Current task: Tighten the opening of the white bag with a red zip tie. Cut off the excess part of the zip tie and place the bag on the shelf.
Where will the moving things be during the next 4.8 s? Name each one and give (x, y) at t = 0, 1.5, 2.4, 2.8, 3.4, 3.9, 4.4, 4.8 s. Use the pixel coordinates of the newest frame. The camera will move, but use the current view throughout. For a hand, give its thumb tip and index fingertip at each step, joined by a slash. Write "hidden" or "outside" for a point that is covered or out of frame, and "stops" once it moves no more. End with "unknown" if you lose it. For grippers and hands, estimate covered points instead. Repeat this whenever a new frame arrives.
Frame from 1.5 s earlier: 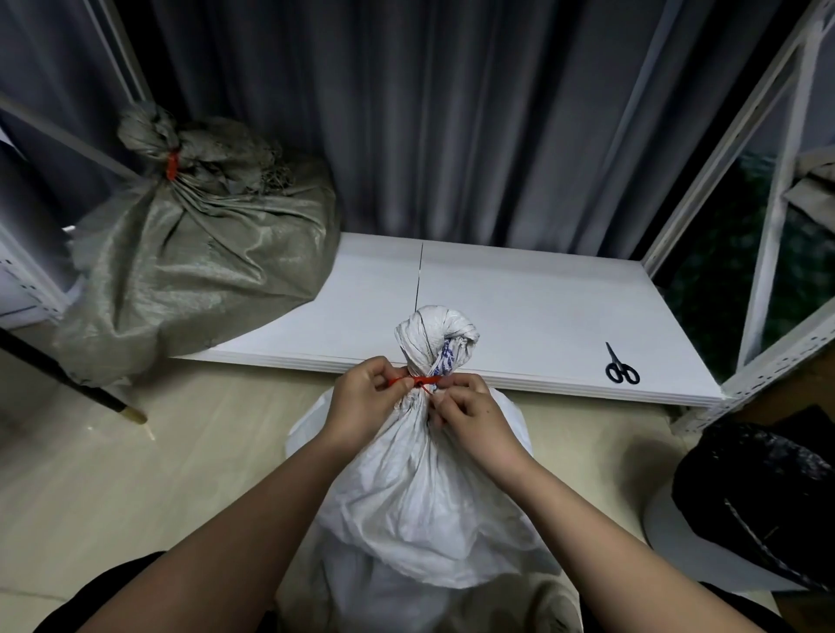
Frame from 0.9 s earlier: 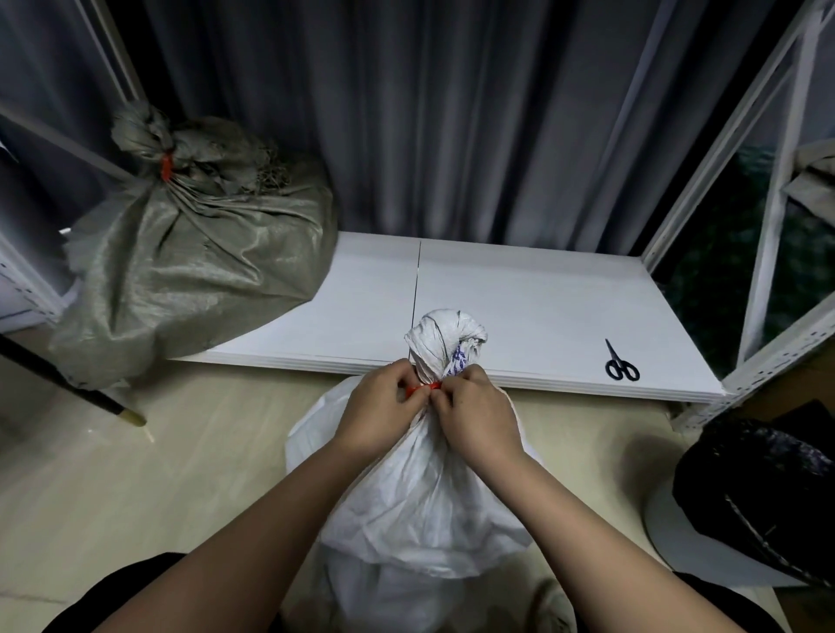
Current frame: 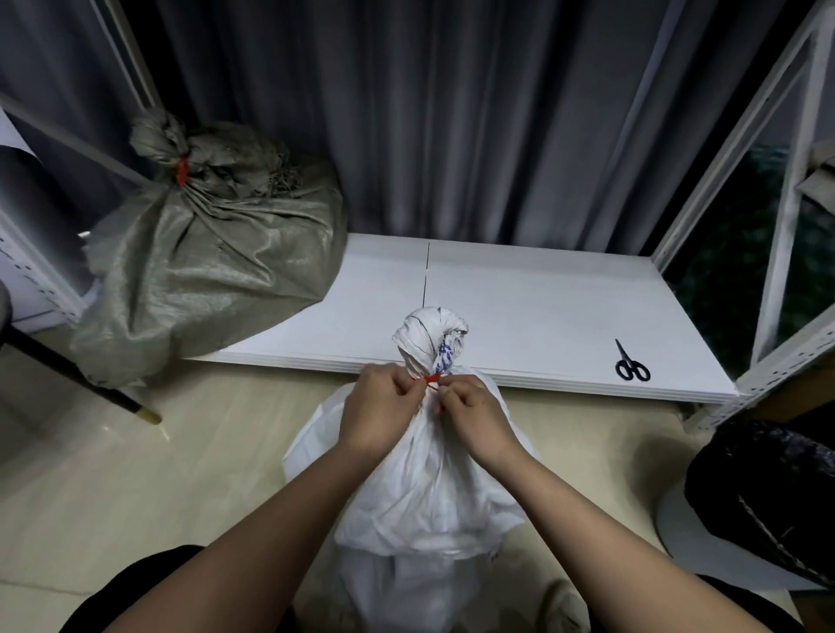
white woven bag: (417, 480) (425, 440) (438, 446) (417, 475) (397, 508) (406, 513) stops
red zip tie: (432, 380) (503, 338) (483, 343) (408, 372) (332, 417) (325, 429) stops
black-handled scissors: (629, 363) (624, 348) (618, 343) (534, 384) (360, 427) (324, 439) (333, 437) (319, 439)
left hand: (417, 381)/(409, 393) (525, 342)/(532, 345) (504, 348)/(516, 354) (434, 385)/(434, 388) (350, 434)/(350, 443) (336, 448)/(345, 456) stops
right hand: (440, 389)/(432, 412) (633, 365)/(651, 370) (616, 362)/(621, 369) (508, 392)/(529, 411) (382, 426)/(412, 438) (356, 445)/(389, 450) (376, 438)/(407, 448) (359, 444)/(389, 448)

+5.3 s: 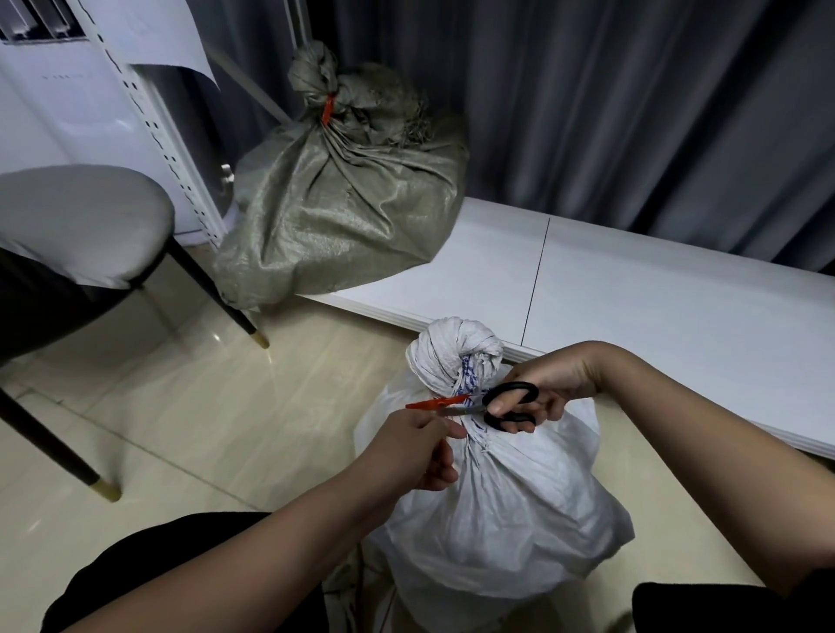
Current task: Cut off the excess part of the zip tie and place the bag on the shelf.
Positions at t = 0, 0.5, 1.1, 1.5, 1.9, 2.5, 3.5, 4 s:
white woven bag: (489, 496) (487, 498) (489, 494) (480, 492) (415, 397) stops
red zip tie: (440, 402) (439, 405) (434, 400) (418, 393) stops
black-handled scissors: (487, 409) (484, 404) (482, 402) (477, 400) (510, 397) (656, 421) outside outside
thin red zip tie tail: hidden hidden hidden (446, 450) (471, 456) (600, 426) hidden hidden
left hand: (444, 423)/(466, 435) (442, 426)/(465, 441) (431, 423)/(459, 434) (438, 424)/(457, 417) (484, 415)/(482, 419) (615, 400)/(617, 411) outside outside
right hand: (488, 416)/(510, 428) (482, 412)/(504, 421) (481, 418)/(503, 423) (476, 420)/(500, 419) (497, 420)/(497, 428) (615, 437)/(629, 442) outside outside

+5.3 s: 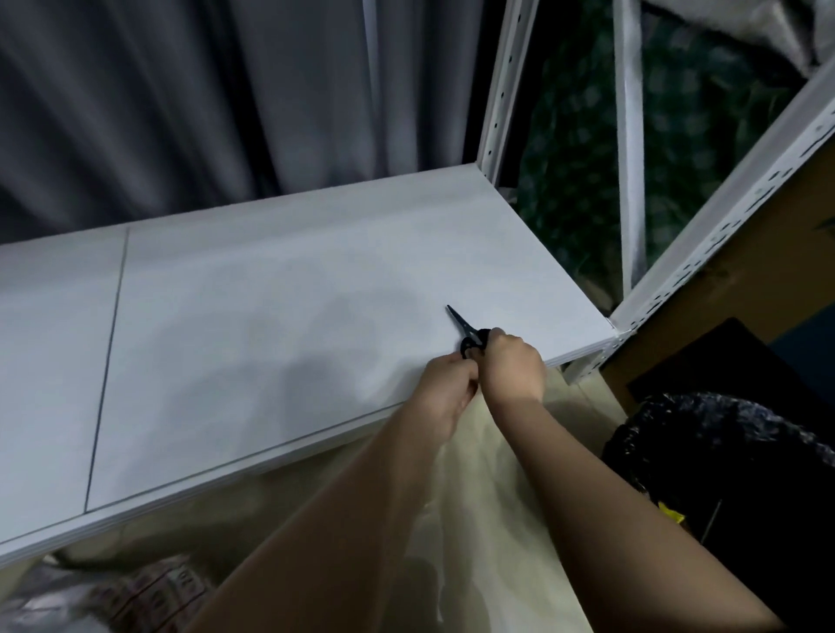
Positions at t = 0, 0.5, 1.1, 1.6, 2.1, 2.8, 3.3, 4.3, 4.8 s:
white woven bag: (98, 600) (98, 600) (98, 600) (98, 600) outside outside (123, 615) (141, 274) (152, 291)
black-handled scissors: (470, 334) (495, 335) (493, 316) (510, 317) stops
left hand: (471, 386)/(481, 373) (490, 368)/(498, 356) (389, 387)/(394, 397) unknown
right hand: (483, 344)/(496, 345) (499, 344)/(520, 343) (466, 337)/(470, 335) outside unknown

